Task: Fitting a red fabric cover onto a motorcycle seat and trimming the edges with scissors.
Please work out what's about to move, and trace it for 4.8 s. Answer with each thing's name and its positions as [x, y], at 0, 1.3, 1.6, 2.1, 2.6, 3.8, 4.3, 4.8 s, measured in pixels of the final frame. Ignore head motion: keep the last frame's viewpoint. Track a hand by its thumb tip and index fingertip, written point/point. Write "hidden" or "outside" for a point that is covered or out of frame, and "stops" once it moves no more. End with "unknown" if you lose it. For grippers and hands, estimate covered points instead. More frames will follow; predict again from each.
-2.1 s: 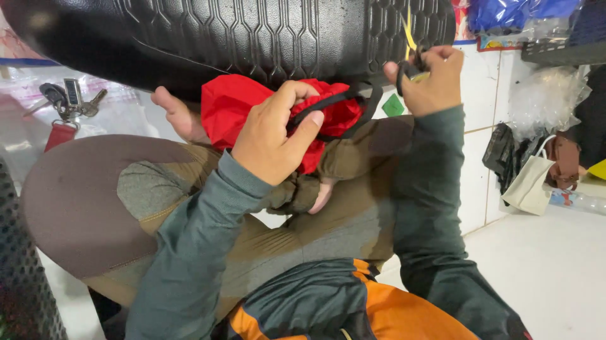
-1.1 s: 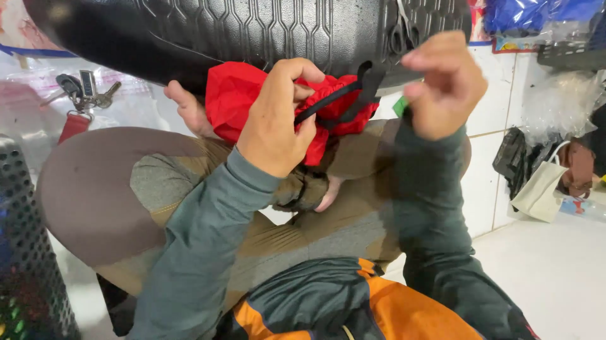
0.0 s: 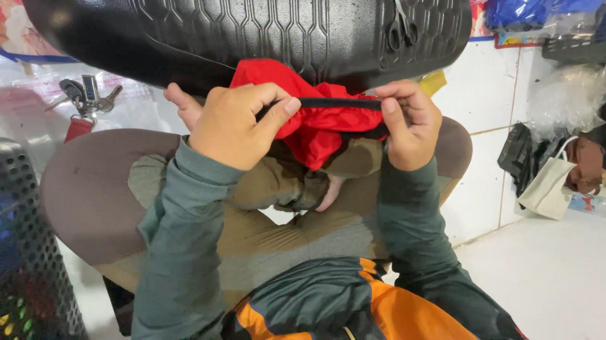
red fabric cover with black trim: [301, 99] [289, 74] [284, 65] [286, 63] [286, 67] [279, 62] [257, 66] [306, 59]
left hand: [291, 104]/[284, 112] [243, 73]/[225, 20] [225, 56]/[174, 27] [239, 82]/[232, 59] [291, 108]/[292, 88] [215, 80]/[210, 53] [318, 123]/[310, 84] [305, 94]/[312, 83]
right hand: [386, 105]/[379, 95] [395, 111]/[416, 91] [390, 108]/[399, 109] [363, 116]/[382, 108] [331, 117]/[341, 120] [429, 91]/[439, 98] [320, 115]/[325, 117] [366, 97]/[377, 94]

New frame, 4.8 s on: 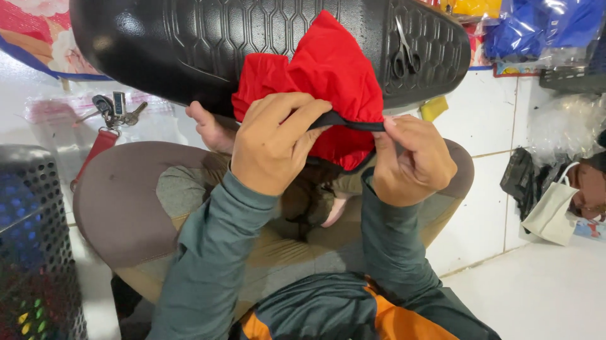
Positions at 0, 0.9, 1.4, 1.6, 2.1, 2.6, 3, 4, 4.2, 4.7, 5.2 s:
red fabric cover with black trim: [324, 83] [332, 99] [318, 96] [319, 102] [320, 97] [312, 95] [307, 97] [307, 100] [303, 97] [309, 99] [307, 120]
left hand: [322, 114]/[329, 104] [320, 110]/[325, 124] [325, 121]/[323, 129] [329, 134]/[327, 143] [330, 131]/[335, 125] [341, 141]/[346, 134] [330, 134]/[341, 133] [346, 142]/[355, 143] [344, 146]/[348, 146] [345, 152]/[353, 153] [346, 178]/[342, 165]
right hand: [377, 118]/[387, 117] [370, 128]/[368, 119] [348, 143]/[354, 128] [334, 152]/[339, 151] [345, 142]/[348, 153] [355, 133]/[367, 153] [343, 145]/[353, 135] [356, 152]/[368, 147] [354, 151]/[360, 153] [360, 165]/[360, 173] [352, 167]/[350, 172]

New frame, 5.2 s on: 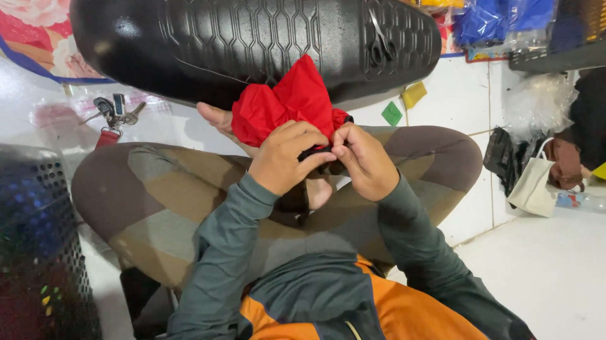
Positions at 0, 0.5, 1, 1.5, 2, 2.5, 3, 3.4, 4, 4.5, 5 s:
red fabric cover with black trim: [292, 104] [283, 102] [286, 97] [284, 94] [284, 99] [287, 100] [283, 100] [280, 96] [283, 99] [280, 98] [277, 98]
black-handled scissors: [379, 38] [379, 38] [379, 38] [379, 38] [379, 38] [393, 48] [390, 59] [339, 146] [327, 148] [324, 151] [322, 150]
left hand: [332, 155]/[328, 144] [320, 151]/[316, 144] [318, 143]/[315, 137] [317, 145]/[312, 140] [310, 144]/[310, 139] [304, 140]/[305, 129] [300, 140]/[301, 127] [298, 126]/[301, 121] [301, 120]/[303, 129] [298, 120]/[301, 129] [296, 118]/[298, 129]
right hand: [336, 145]/[336, 151] [333, 137]/[340, 133] [324, 145]/[324, 137] [322, 139]/[321, 147] [344, 111]/[341, 111] [393, 48]/[404, 41] [393, 86]/[412, 76] [343, 186]/[368, 161] [336, 186]/[356, 167] [337, 184]/[350, 169] [331, 184]/[346, 171]

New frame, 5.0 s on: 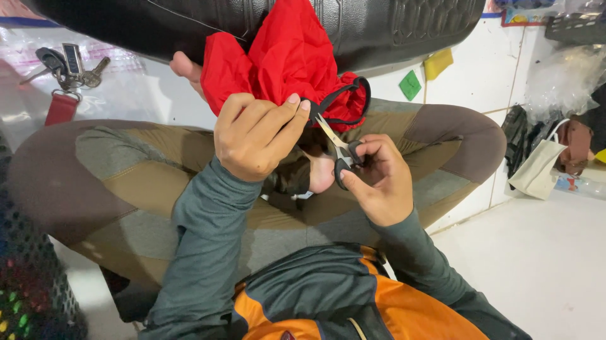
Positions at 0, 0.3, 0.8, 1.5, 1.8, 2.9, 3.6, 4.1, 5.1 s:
black-handled scissors: [339, 144] [338, 144] [344, 140] [335, 146] [332, 144] [333, 145] [331, 144] [370, 121] outside
left hand: [307, 98]/[309, 110] [303, 96]/[307, 109] [302, 93]/[306, 105] [302, 93]/[304, 107] [302, 93]/[305, 106] [298, 93]/[304, 105] [292, 92]/[298, 108] [306, 102]/[300, 102] [292, 95]/[296, 101]
right hand: [336, 172]/[355, 157] [335, 168]/[355, 158] [339, 164]/[360, 154] [332, 168]/[355, 154] [332, 166]/[356, 152] [335, 159]/[355, 153] [338, 151]/[356, 151] [361, 132]/[380, 129] [393, 24]/[401, 10]

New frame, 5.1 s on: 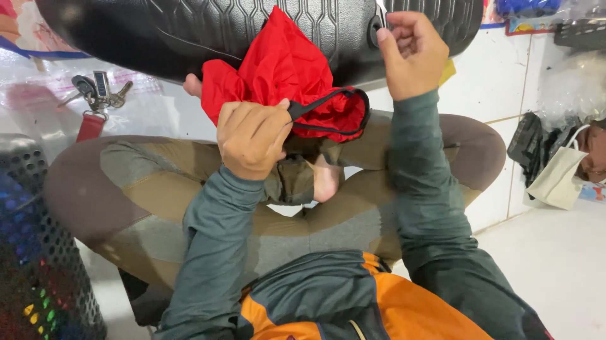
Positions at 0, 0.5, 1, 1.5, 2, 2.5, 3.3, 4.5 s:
black-handled scissors: [382, 17] [374, 16] [374, 16] [374, 16] [374, 16] [374, 16] [374, 16] [373, 33]
left hand: [286, 109]/[288, 114] [291, 103]/[291, 122] [295, 110]/[294, 127] [286, 111]/[291, 127] [293, 114]/[291, 116] [308, 124]/[310, 99] [314, 131]/[318, 101] [285, 106]/[277, 103]
right hand: [382, 39]/[388, 25] [306, 118]/[310, 108] [309, 115]/[311, 113] [309, 117]/[312, 115] [311, 116]/[313, 116] [319, 105]/[326, 105] [317, 113]/[328, 111] [379, 57]/[388, 53]

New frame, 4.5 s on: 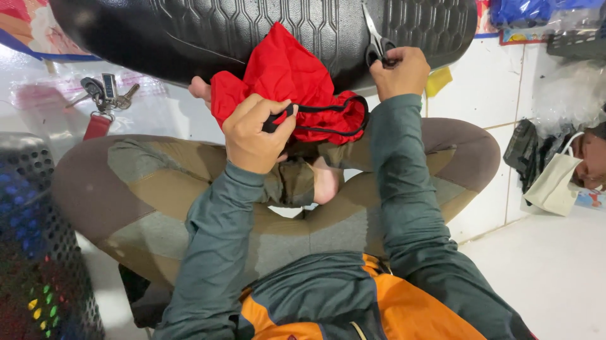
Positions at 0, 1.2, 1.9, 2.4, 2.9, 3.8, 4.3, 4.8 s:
black-handled scissors: [376, 40] [320, 129] [318, 129] [318, 130] [319, 129] [337, 115] [400, 27] [390, 21]
left hand: [291, 111]/[283, 108] [295, 120]/[289, 114] [292, 122]/[289, 119] [292, 124]/[287, 121] [291, 124]/[285, 122] [290, 112]/[296, 102] [286, 120]/[292, 98] [275, 116]/[269, 83]
right hand: [381, 63]/[390, 59] [325, 141]/[345, 126] [328, 137]/[345, 127] [330, 135]/[345, 127] [332, 132]/[346, 127] [334, 132]/[357, 120] [390, 44]/[405, 39] [360, 68]/[364, 48]

